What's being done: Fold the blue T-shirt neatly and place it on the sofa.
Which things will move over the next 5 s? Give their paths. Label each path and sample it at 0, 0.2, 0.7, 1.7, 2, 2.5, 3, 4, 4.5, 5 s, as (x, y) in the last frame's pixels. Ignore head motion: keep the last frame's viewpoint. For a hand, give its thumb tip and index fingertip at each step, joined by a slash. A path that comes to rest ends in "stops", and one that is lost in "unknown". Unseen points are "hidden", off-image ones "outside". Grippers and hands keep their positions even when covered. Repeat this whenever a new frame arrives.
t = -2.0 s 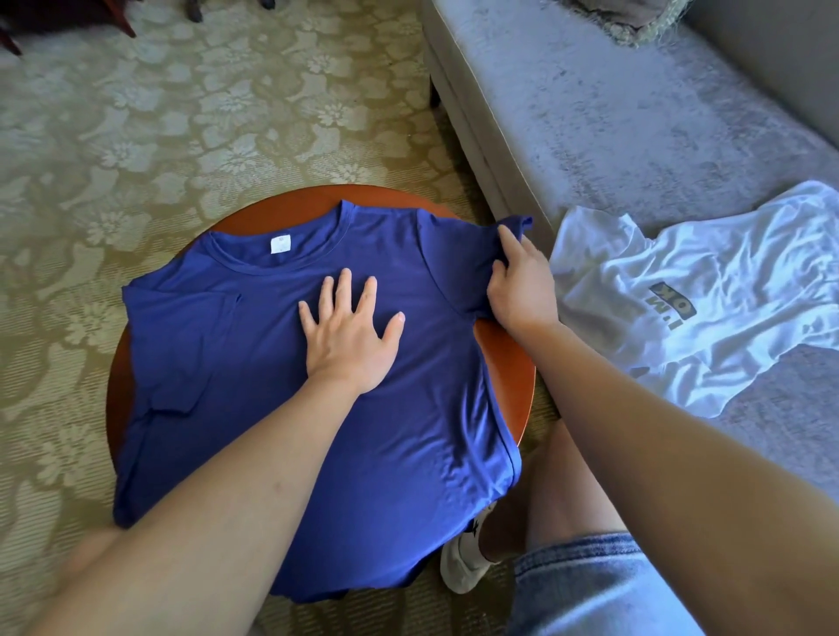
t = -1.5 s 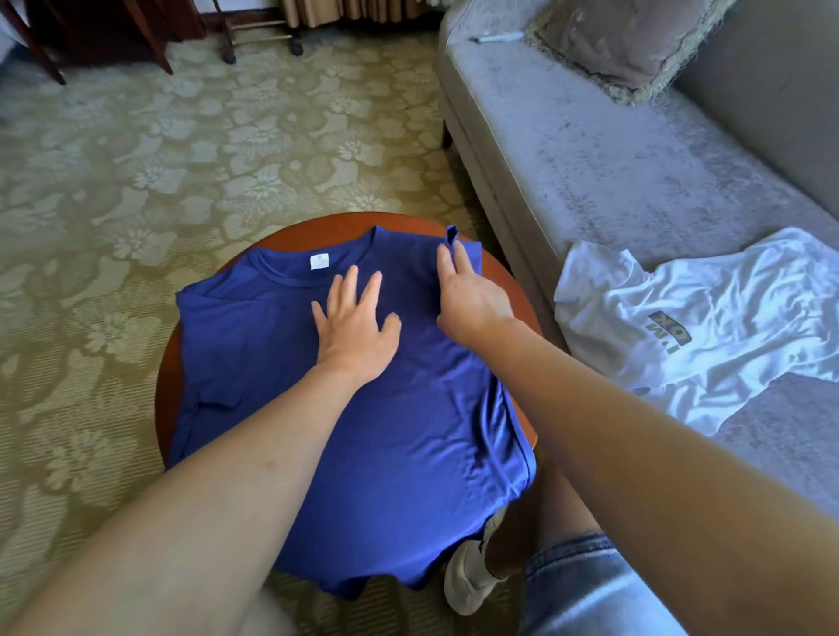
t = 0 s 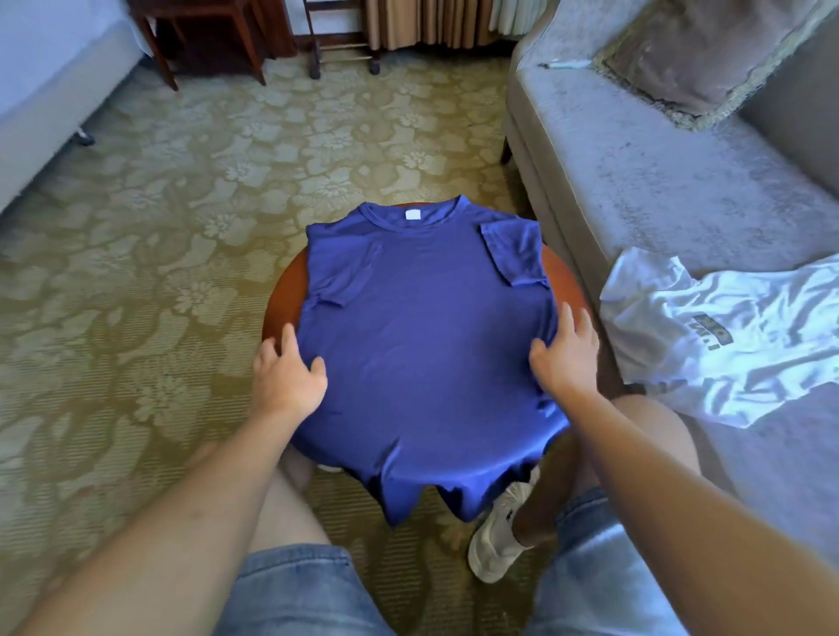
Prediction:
blue T-shirt: (426, 344) (432, 355) (429, 348) (428, 321) (430, 321) (432, 321) (427, 322) (432, 325) (431, 338) (430, 329)
left hand: (315, 356)/(281, 324) (313, 374)/(281, 337) (298, 371)/(306, 342) (341, 364)/(308, 337) (337, 368)/(308, 343) (330, 375)/(292, 349) (300, 381)/(269, 365) (300, 370)/(303, 354) (302, 413)/(317, 406) (311, 358)/(316, 346)
right hand: (537, 342)/(567, 306) (563, 395)/(584, 367) (582, 368)/(576, 340) (552, 391)/(550, 377) (579, 376)/(587, 380) (583, 380)/(591, 397) (556, 374)/(573, 391) (583, 378)/(586, 372) (601, 405)/(579, 370) (573, 375)/(566, 364)

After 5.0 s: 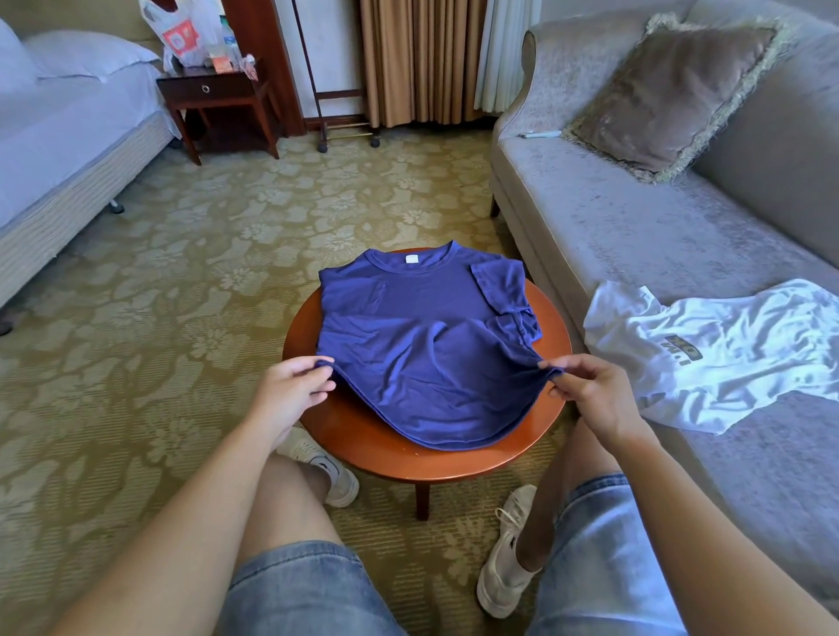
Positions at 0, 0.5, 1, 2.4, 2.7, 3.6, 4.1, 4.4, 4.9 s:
blue T-shirt: (429, 344) (428, 343) (427, 369) (440, 328) (435, 345) (435, 335) (433, 337) (432, 342) (431, 349)
left hand: (327, 371)/(332, 361) (307, 362)/(315, 353) (270, 358)/(284, 350) (294, 254)/(300, 251) (328, 262)/(307, 256) (380, 352)/(349, 332) (367, 350)/(338, 333) (368, 360)/(336, 338) (345, 362)/(307, 331)
right hand: (552, 379)/(545, 370) (559, 358)/(555, 361) (616, 339)/(613, 342) (560, 234)/(564, 233) (513, 255)/(523, 245) (493, 342)/(515, 323) stops

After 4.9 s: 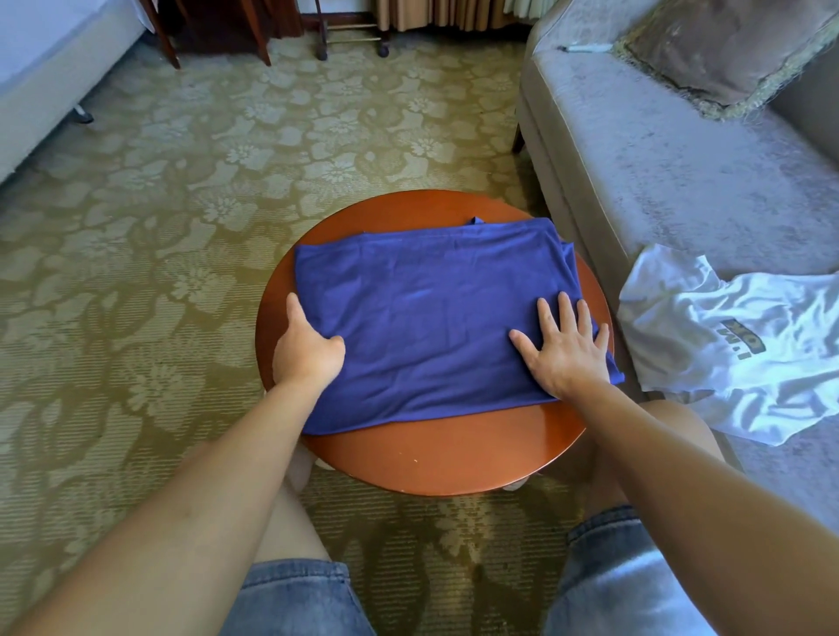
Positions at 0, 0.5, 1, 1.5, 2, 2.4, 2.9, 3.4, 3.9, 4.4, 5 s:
blue T-shirt: (439, 325) (441, 327) (427, 328) (469, 321) (513, 321) (498, 327) (472, 329) (439, 325) (437, 333) (439, 338) (438, 341)
left hand: (333, 335)/(285, 294) (326, 342)/(348, 313) (327, 329)/(310, 275) (442, 270)/(426, 197) (530, 331)/(513, 287) (502, 369)/(465, 317) (456, 375)/(415, 305) (371, 308)/(325, 260) (384, 331)/(336, 304) (384, 331)/(339, 300) (385, 329)/(333, 297)
right hand: (514, 329)/(542, 299) (489, 328)/(510, 297) (493, 333)/(516, 298) (559, 315)/(551, 310) (566, 321)/(575, 308) (560, 332)/(580, 297) (493, 306)/(511, 267) (477, 321)/(500, 323) (513, 327)/(559, 291) (517, 316)/(549, 267) (523, 334)/(525, 296)

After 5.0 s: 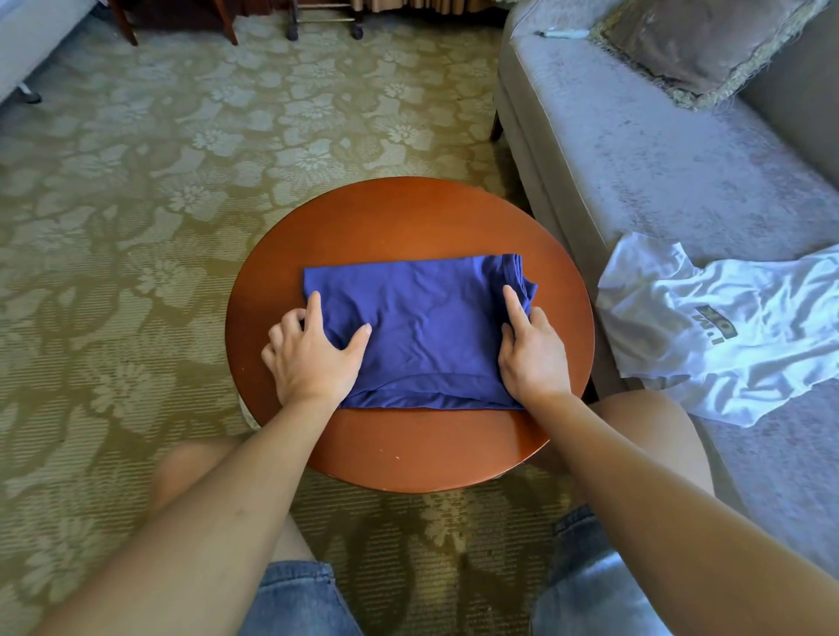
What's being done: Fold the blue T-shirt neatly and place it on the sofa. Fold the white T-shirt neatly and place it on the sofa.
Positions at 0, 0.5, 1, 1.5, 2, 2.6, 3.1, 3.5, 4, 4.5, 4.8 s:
blue T-shirt: (419, 333) (418, 331) (420, 335) (427, 361) (517, 355) outside outside outside stops
white T-shirt with I'M OK print: (728, 325) (728, 325) (728, 325) (728, 325) (728, 325) (728, 325) (728, 325) (728, 325) (728, 325) (778, 322) (787, 323)
left hand: (364, 322)/(309, 290) (372, 321)/(317, 269) (357, 319)/(345, 291) (366, 338)/(332, 290) (482, 319)/(437, 230) outside outside outside (659, 341)/(641, 304) (628, 335)/(625, 300) (644, 334)/(642, 296)
right hand: (506, 324)/(508, 286) (511, 330)/(505, 294) (510, 327)/(510, 303) (535, 355)/(540, 314) (689, 397)/(721, 331) outside unknown

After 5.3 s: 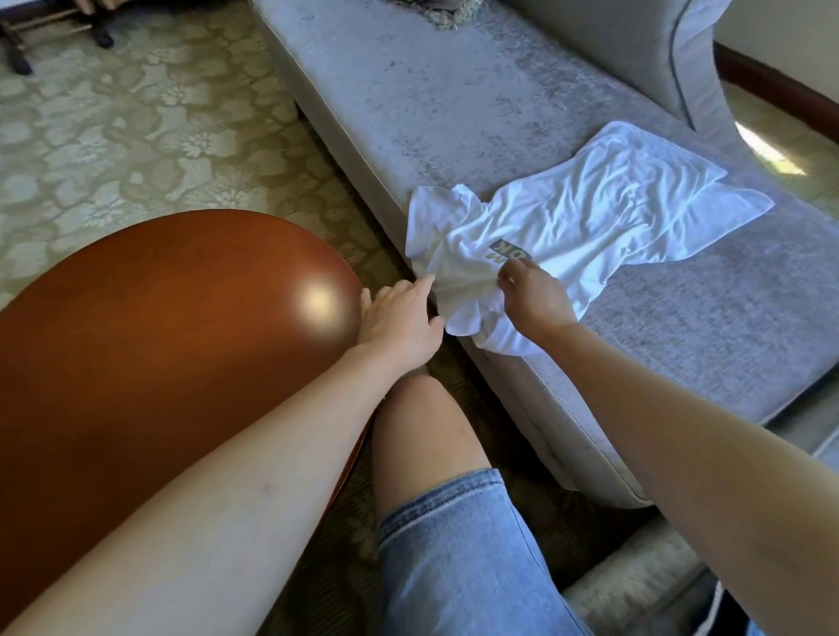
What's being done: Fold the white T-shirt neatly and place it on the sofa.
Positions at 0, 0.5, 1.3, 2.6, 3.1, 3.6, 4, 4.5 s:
white T-shirt with I'M OK print: (570, 229) (654, 217) (426, 216) (112, 461) (118, 447) (119, 456) (135, 439) (22, 411)
left hand: (437, 311)/(427, 267) (495, 265)/(450, 213) unknown
right hand: (510, 278)/(506, 281) (547, 147)/(536, 153) unknown

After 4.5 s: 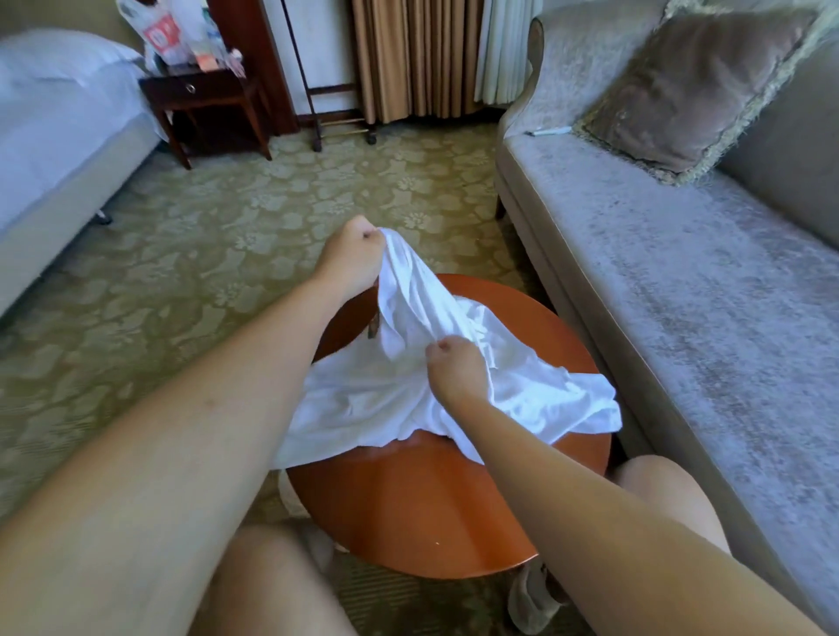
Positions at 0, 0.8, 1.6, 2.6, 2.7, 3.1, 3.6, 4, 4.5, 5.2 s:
white T-shirt with I'M OK print: (426, 374) (479, 332) (481, 365) (440, 404) (441, 417) (528, 499) (440, 410) (438, 432) (444, 420) (452, 397)
left hand: (371, 234)/(381, 246) (258, 39)/(241, 27) (328, 189)/(336, 195) (223, 217)/(231, 247) (194, 198)/(209, 227) unknown
right hand: (435, 350)/(438, 367) outside (592, 184)/(571, 193) (602, 209)/(594, 229) (653, 159)/(628, 187) unknown

